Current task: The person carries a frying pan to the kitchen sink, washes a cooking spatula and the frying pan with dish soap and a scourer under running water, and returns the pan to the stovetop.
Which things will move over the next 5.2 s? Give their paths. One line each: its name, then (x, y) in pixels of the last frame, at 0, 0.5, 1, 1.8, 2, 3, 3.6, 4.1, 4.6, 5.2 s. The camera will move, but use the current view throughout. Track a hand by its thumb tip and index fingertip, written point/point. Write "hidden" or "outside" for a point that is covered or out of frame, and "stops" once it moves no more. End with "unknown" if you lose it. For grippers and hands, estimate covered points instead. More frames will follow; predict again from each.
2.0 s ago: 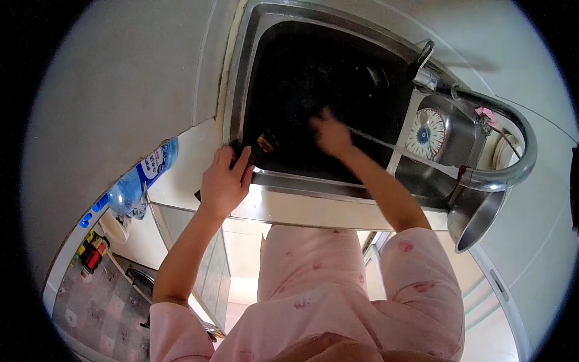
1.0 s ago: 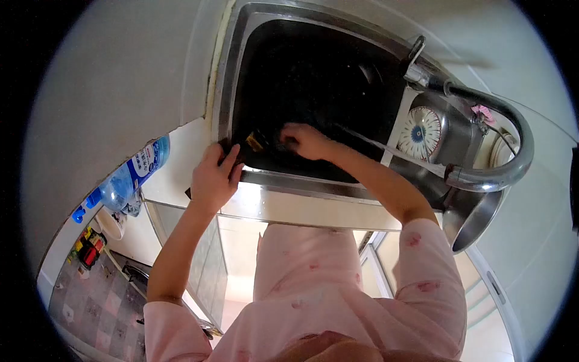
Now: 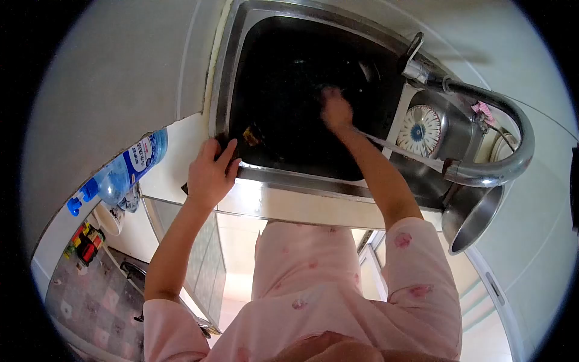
dark steel scourer: (327, 92) (333, 63) (327, 69) (300, 38) (297, 133) (329, 124) (363, 109) (337, 97) (318, 107) (337, 108)
left hand: (236, 159)/(234, 139) (236, 162)/(235, 141) (235, 162)/(233, 143) (235, 163)/(232, 143) (234, 162)/(232, 143) (249, 168)/(248, 148) (352, 93)/(361, 95) (345, 99)/(322, 93) (262, 164)/(260, 140) (235, 169)/(227, 143)
right hand: (320, 106)/(315, 89) (321, 72)/(330, 56) (327, 79)/(314, 70) (288, 35)/(295, 34) (288, 133)/(282, 121) (324, 132)/(322, 125) (382, 77)/(394, 50) (387, 65)/(410, 42) (317, 116)/(322, 99) (335, 121)/(330, 102)

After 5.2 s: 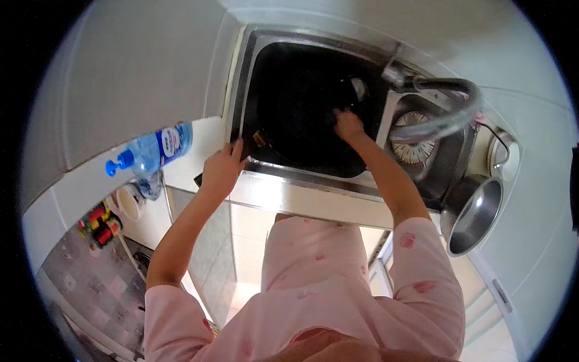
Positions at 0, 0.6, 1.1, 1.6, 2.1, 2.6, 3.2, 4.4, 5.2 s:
black frying pan: (308, 109) (376, 138) (398, 152) (429, 254) outside outside (145, 334) outside hidden
dark steel scourer: (335, 117) (417, 153) (428, 77) (434, 85) hidden hidden hidden hidden hidden
left hand: (245, 161)/(240, 139) (320, 112)/(312, 109) (320, 145)/(311, 138) (302, 222)/(294, 215) (206, 347)/(206, 335) (231, 348)/(222, 342) (173, 316)/(168, 313) (245, 303)/(245, 307) (355, 297)/(362, 290)
right hand: (333, 128)/(329, 113) (406, 151)/(413, 145) (425, 99)/(425, 75) (405, 166)/(417, 147) (409, 178)/(417, 165) (372, 183)/(397, 165) (430, 217)/(440, 204) (371, 268)/(372, 261) (301, 327)/(298, 325)

